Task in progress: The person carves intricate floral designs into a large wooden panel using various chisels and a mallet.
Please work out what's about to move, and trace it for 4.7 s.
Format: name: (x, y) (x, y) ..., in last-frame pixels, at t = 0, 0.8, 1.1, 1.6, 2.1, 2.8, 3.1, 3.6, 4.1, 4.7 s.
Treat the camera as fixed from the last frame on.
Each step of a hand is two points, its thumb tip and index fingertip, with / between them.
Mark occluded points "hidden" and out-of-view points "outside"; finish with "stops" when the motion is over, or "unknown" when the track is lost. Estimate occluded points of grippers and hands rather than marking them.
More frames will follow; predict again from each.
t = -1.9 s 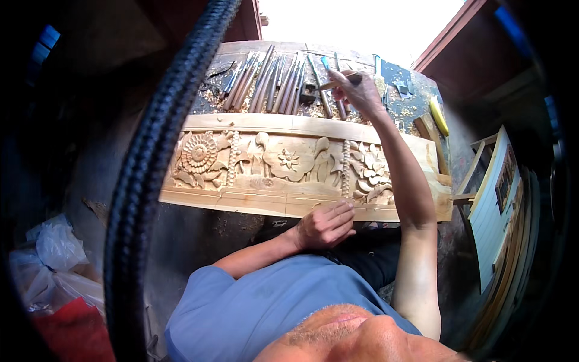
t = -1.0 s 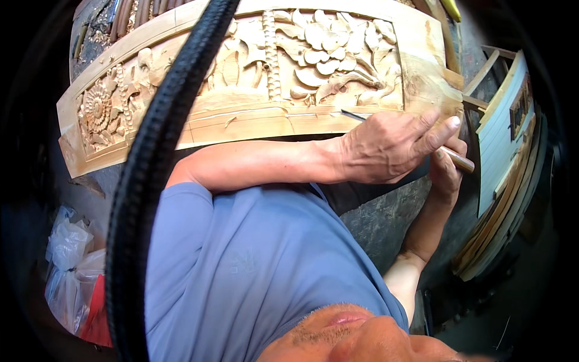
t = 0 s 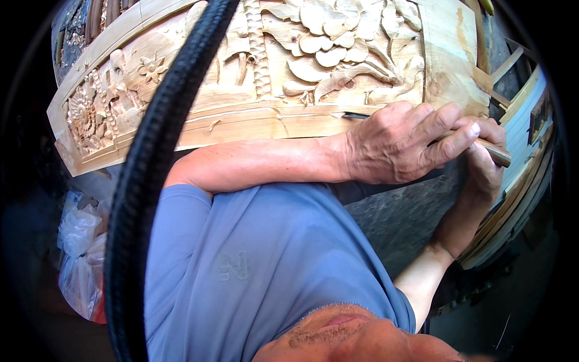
wooden-handled carving chisel: (436, 136) (431, 139) (431, 144) (429, 144) (424, 139) (420, 124) (425, 140) (430, 145) (426, 141) (422, 137)
left hand: (438, 159)/(475, 129) (446, 186)/(469, 125) (443, 190)/(467, 131) (437, 160)/(469, 124) (433, 150)/(466, 132) (430, 138)/(451, 115) (438, 160)/(464, 128) (442, 159)/(473, 130) (433, 163)/(467, 119) (435, 151)/(457, 110)
right hand: (472, 145)/(464, 125) (463, 148)/(464, 132) (461, 157)/(457, 134) (459, 157)/(453, 130) (526, 183)/(501, 101) unknown

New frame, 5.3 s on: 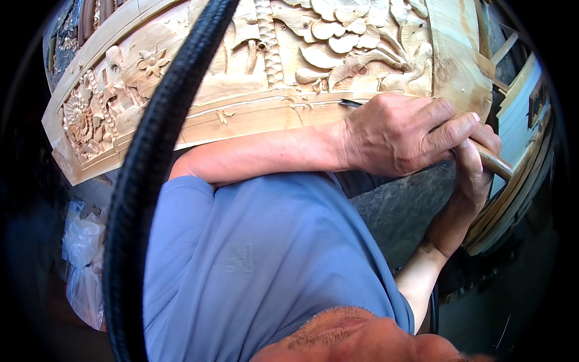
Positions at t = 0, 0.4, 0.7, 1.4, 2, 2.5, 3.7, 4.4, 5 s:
wooden-handled carving chisel: (438, 136) (422, 125) (435, 131) (439, 129) (416, 111) (441, 129) (426, 120) (433, 124) (441, 171)
left hand: (448, 152)/(474, 117) (436, 143)/(459, 97) (446, 159)/(473, 110) (452, 161)/(472, 103) (421, 112)/(442, 77) (446, 155)/(479, 111) (444, 130)/(463, 96) (456, 148)/(469, 101) (433, 184)/(459, 174)
right hand: (457, 146)/(459, 121) (444, 133)/(442, 110) (451, 140)/(453, 117) (459, 137)/(459, 117) (434, 109)/(421, 99) (457, 140)/(459, 120) (446, 127)/(444, 107) (455, 133)/(457, 114) (466, 190)/(460, 156)

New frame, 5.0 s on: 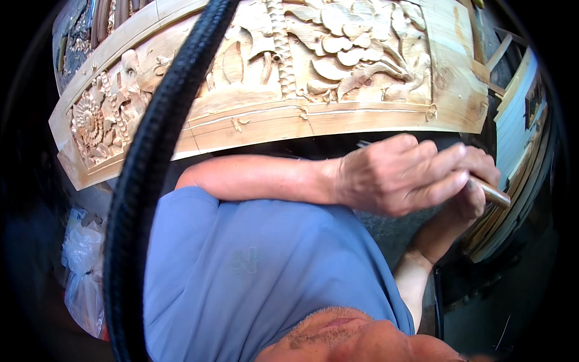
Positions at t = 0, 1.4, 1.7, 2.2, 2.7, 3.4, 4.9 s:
wooden-handled carving chisel: (443, 169) outside hidden hidden outside (456, 173) (440, 183)
left hand: (437, 182)/(460, 169) (328, 170)/(331, 164) (318, 169)/(321, 163) (323, 168)/(325, 160) (323, 168)/(329, 163) (406, 165)/(423, 144) (413, 166)/(446, 149)

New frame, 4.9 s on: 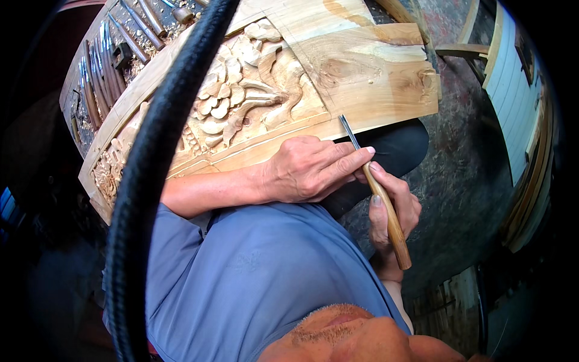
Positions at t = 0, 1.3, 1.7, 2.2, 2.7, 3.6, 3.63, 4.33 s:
wooden-handled carving chisel: (378, 190) (377, 182) (380, 176) (454, 137) (434, 69) (457, 59) (449, 55) outside
floral carved wooden panel: (165, 138) (165, 138) (165, 138) (165, 138) (178, 122) (207, 97) (205, 101) (215, 93)
left hand: (348, 176)/(373, 149) (355, 189)/(364, 150) (351, 183)/(366, 145) (349, 165)/(381, 137) (234, 195)/(227, 192) (114, 205)/(113, 194) (113, 206)/(112, 194) (113, 187)/(107, 196)
right hand: (375, 195)/(376, 167) (378, 189)/(367, 163) (379, 184)/(367, 161) (443, 109)/(460, 89) (431, 61)/(439, 43) (441, 54)/(448, 43) (439, 55)/(446, 44) outside

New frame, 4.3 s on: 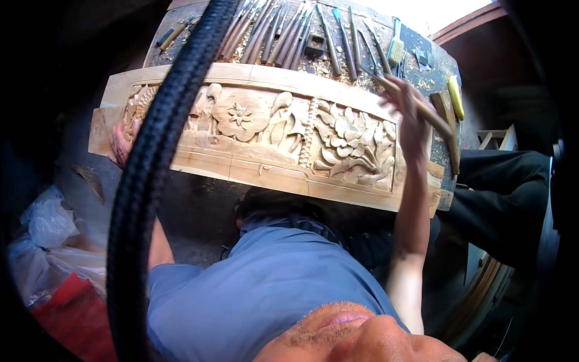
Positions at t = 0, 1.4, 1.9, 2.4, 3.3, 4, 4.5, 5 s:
wooden-handled carving chisel: (409, 101) (403, 255) (397, 251) (396, 250) (390, 248) (385, 252) (381, 247) (386, 249)
floral carved wooden panel: (258, 127) (302, 136) stops
left hand: (130, 123)/(113, 126) (396, 273)/(428, 243) (382, 278)/(421, 247) (381, 278)/(420, 246) (387, 275)/(397, 248) (398, 237)/(408, 211) (382, 133)/(385, 110) (384, 262)/(401, 239)
right hand: (406, 86)/(393, 78) (405, 273)/(395, 250) (397, 257)/(391, 241) (396, 257)/(392, 245) (383, 255)/(382, 246) (379, 248)/(382, 240) (376, 246)/(382, 232) (380, 246)/(383, 238)

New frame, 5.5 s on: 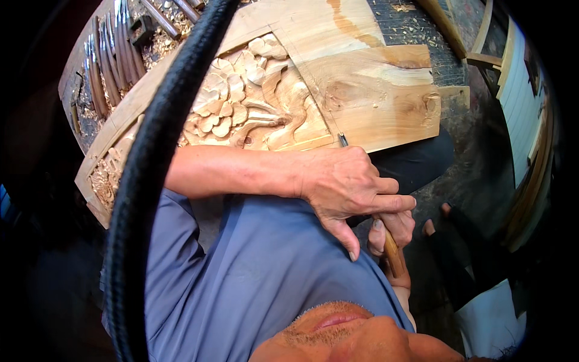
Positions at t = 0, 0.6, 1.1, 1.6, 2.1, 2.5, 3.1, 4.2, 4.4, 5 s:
wooden-handled carving chisel: (375, 208) (375, 204) (377, 211) (373, 205) (369, 189) (370, 212) (371, 204) (360, 194) (381, 209) (429, 79)
left hand: (352, 257)/(411, 201) (359, 256)/(406, 198) (353, 258)/(407, 206) (358, 258)/(404, 200) (369, 249)/(402, 185) (352, 252)/(394, 200) (356, 256)/(397, 199) (352, 250)/(393, 191) (352, 245)/(404, 204) (176, 180)/(153, 167)
right hand: (370, 211)/(365, 197) (369, 211)/(364, 196) (368, 214)/(363, 199) (365, 216)/(359, 200) (364, 219)/(359, 201) (365, 224)/(360, 206) (365, 213)/(357, 199) (354, 211)/(350, 194) (378, 231)/(378, 199) (413, 65)/(434, 48)

